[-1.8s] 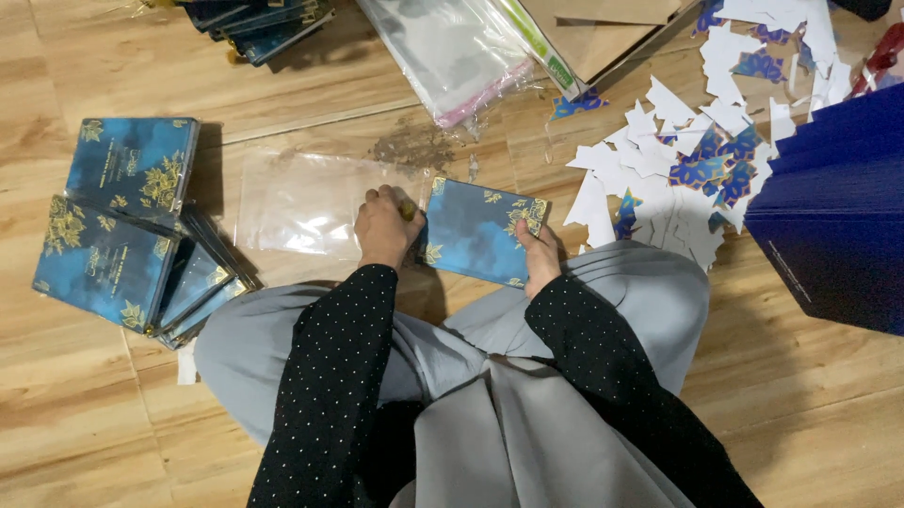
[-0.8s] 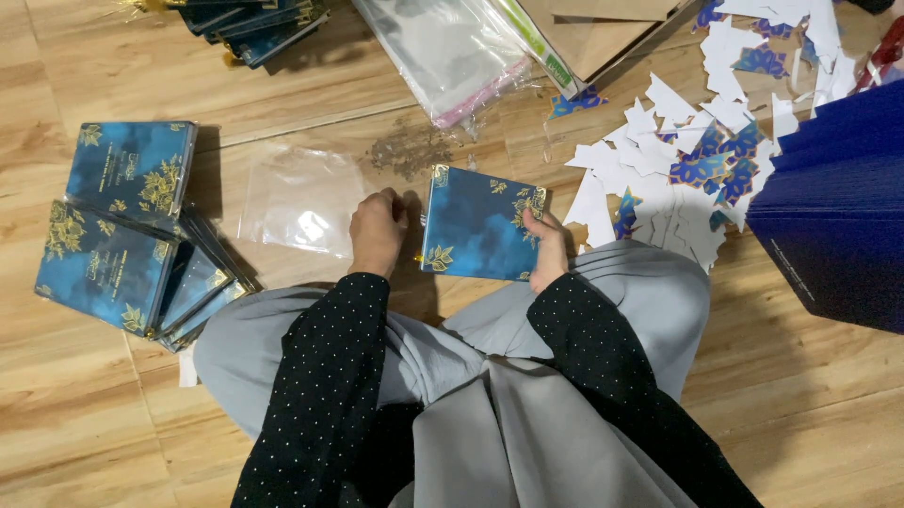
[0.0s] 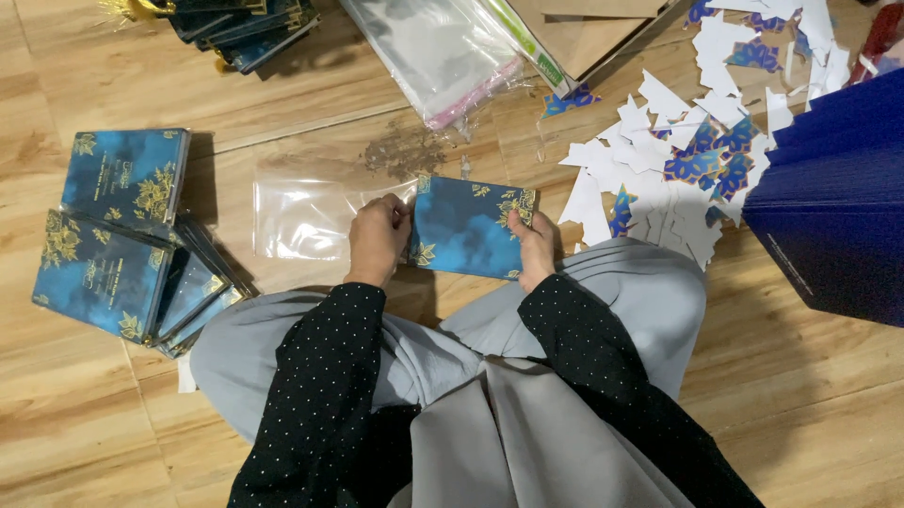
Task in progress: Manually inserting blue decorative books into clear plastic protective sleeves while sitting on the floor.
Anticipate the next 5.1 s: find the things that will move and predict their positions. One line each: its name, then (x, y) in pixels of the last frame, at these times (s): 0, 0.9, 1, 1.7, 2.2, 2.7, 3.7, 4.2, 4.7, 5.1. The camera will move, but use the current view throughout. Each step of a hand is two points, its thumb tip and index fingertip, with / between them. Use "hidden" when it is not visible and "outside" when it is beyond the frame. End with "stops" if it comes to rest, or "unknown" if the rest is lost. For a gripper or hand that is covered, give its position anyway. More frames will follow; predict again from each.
clear plastic sleeve: (328, 214) (321, 216) (321, 209) (310, 199) (312, 199) (317, 201) (321, 195) (308, 186) (307, 188) (316, 182)
left hand: (404, 219)/(403, 215) (383, 232)/(384, 220) (384, 230)/(386, 221) (393, 216)/(388, 205) (395, 215)/(391, 202) (399, 215)/(394, 201) (400, 211)/(396, 198) (392, 189)/(386, 184) (403, 174)/(397, 173) (398, 164)/(398, 167)
right hand: (511, 205)/(513, 213) (507, 210)/(507, 221) (508, 208)/(509, 213) (497, 218)/(522, 211) (502, 216)/(510, 208) (498, 219)/(502, 214) (493, 222)/(501, 222) (490, 225)/(496, 225) (479, 215)/(497, 215) (481, 218)/(488, 220)

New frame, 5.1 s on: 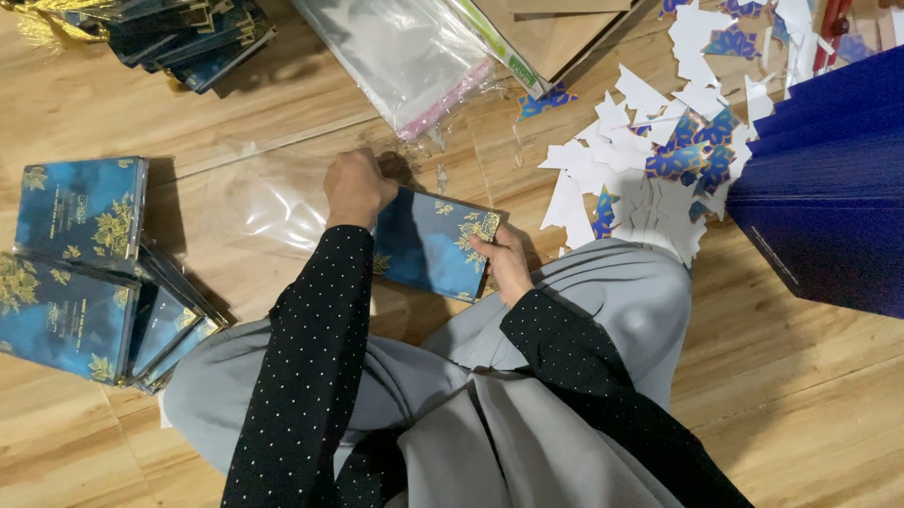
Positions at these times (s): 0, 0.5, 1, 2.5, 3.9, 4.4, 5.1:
blue book with gold floral cover: (434, 243) (429, 241) (424, 236) (426, 250) (476, 378) (464, 386) (463, 386)
clear plastic sleeve: (287, 202) (286, 194) (299, 197) (293, 190) (439, 255) (416, 245) (441, 260)
left hand: (372, 176)/(373, 180) (324, 209)/(275, 223) (341, 244)/(338, 253) (354, 238)/(353, 241) (423, 329)/(428, 336) (403, 346)/(421, 358) (412, 364)/(424, 346)
right hand: (460, 233)/(468, 233) (457, 235)/(470, 239) (458, 243)/(468, 240) (461, 261)/(471, 253) (503, 309)/(500, 311) (506, 329)/(495, 333) (521, 358)/(513, 350)

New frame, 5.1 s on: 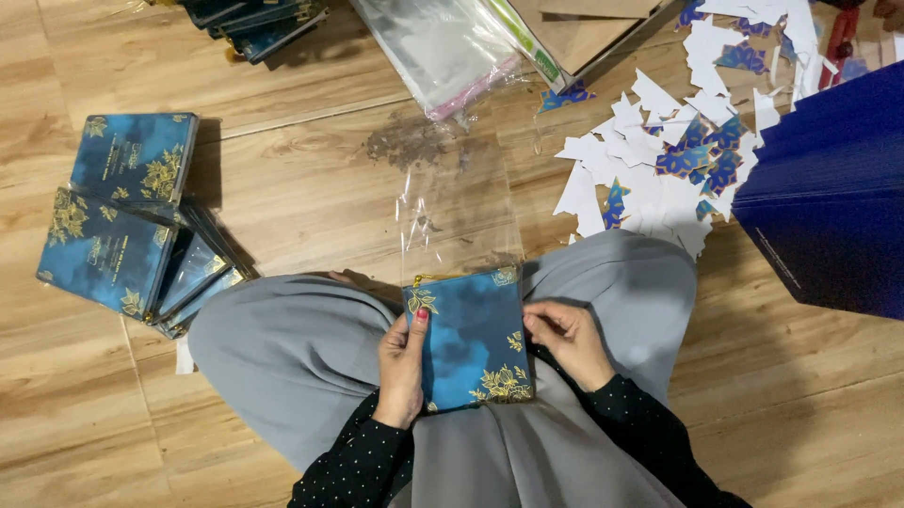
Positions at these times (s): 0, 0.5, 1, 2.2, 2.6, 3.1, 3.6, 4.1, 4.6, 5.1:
blue book with gold floral cover: (469, 340) (474, 342) (469, 244) (464, 239) (460, 248) (454, 253) (451, 224) (421, 148) (429, 177) (416, 154)
clear plastic sleeve: (458, 222) (470, 262) (469, 215) (467, 242) (464, 247) (458, 246) (452, 213) (427, 162) (436, 196) (425, 178)
left hand: (422, 315)/(434, 301) (437, 352)/(452, 342) (417, 222)/(437, 241) (443, 233)/(433, 204) (430, 218)/(426, 204) (416, 216)/(417, 197) (408, 205)/(406, 199) (383, 207)/(387, 200) (379, 265)/(375, 263) (386, 209)/(389, 199)
right hand: (526, 321)/(518, 314) (518, 323)/(510, 323) (517, 214)/(492, 208) (513, 199)/(511, 182) (514, 189)/(512, 191) (485, 222)/(488, 211) (492, 172)/(497, 172) (491, 180)/(485, 176) (514, 239)/(502, 232) (471, 187)/(466, 164)

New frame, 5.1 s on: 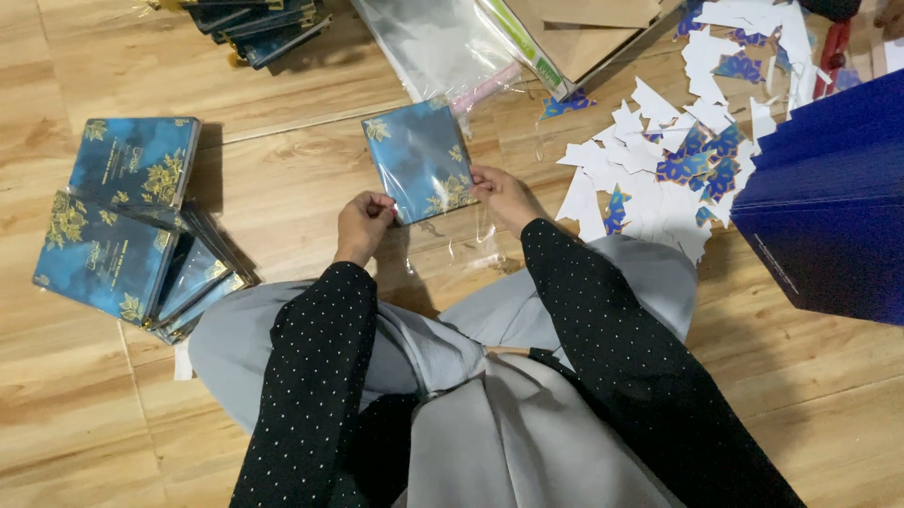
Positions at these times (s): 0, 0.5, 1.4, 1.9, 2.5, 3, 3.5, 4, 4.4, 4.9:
thin adhesive backing strip: hidden hidden hidden hidden hidden hidden hidden (659, 168) (800, 182) (800, 182)
left hand: (391, 215)/(393, 204) (416, 264)/(406, 258) (430, 255)/(423, 255) (426, 257)/(420, 247) (426, 263)/(417, 250) (429, 267)/(428, 245) (432, 259)/(429, 241) (418, 261)/(417, 248) (397, 238)/(408, 249) (402, 235)/(402, 242)
right hand: (475, 193)/(471, 170) (427, 267)/(424, 264) (427, 269)/(426, 264) (426, 268)/(431, 266) (446, 261)/(451, 258) (427, 276)/(432, 272) (426, 271)/(434, 265) (701, 162)/(687, 161) (599, 171)/(586, 166) (496, 194)/(499, 195)

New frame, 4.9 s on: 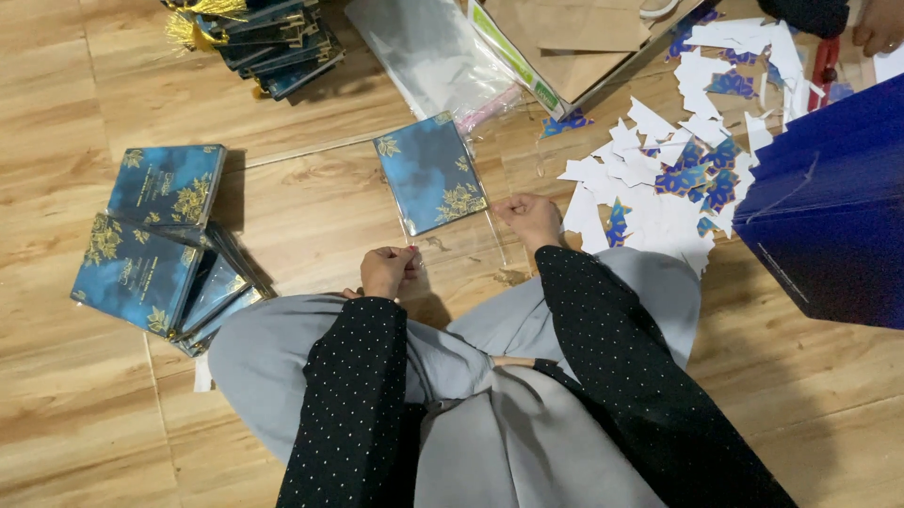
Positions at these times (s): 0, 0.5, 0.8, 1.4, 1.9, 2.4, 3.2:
blue book with gold floral cover: (431, 174) (431, 174) (431, 174) (431, 174) (431, 174) (431, 174) (433, 193)
left hand: (410, 249)/(410, 256) (412, 261)/(403, 257) (399, 270)/(399, 247) (423, 262)/(420, 248) (416, 249)/(414, 251) (419, 256)/(420, 257) (403, 229)/(403, 226)
right hand: (499, 208)/(502, 209) (494, 226)/(497, 214) (501, 224)/(487, 211) (486, 230)/(483, 218) (481, 230)/(481, 224) (484, 229)/(482, 227) (484, 207)/(482, 206)

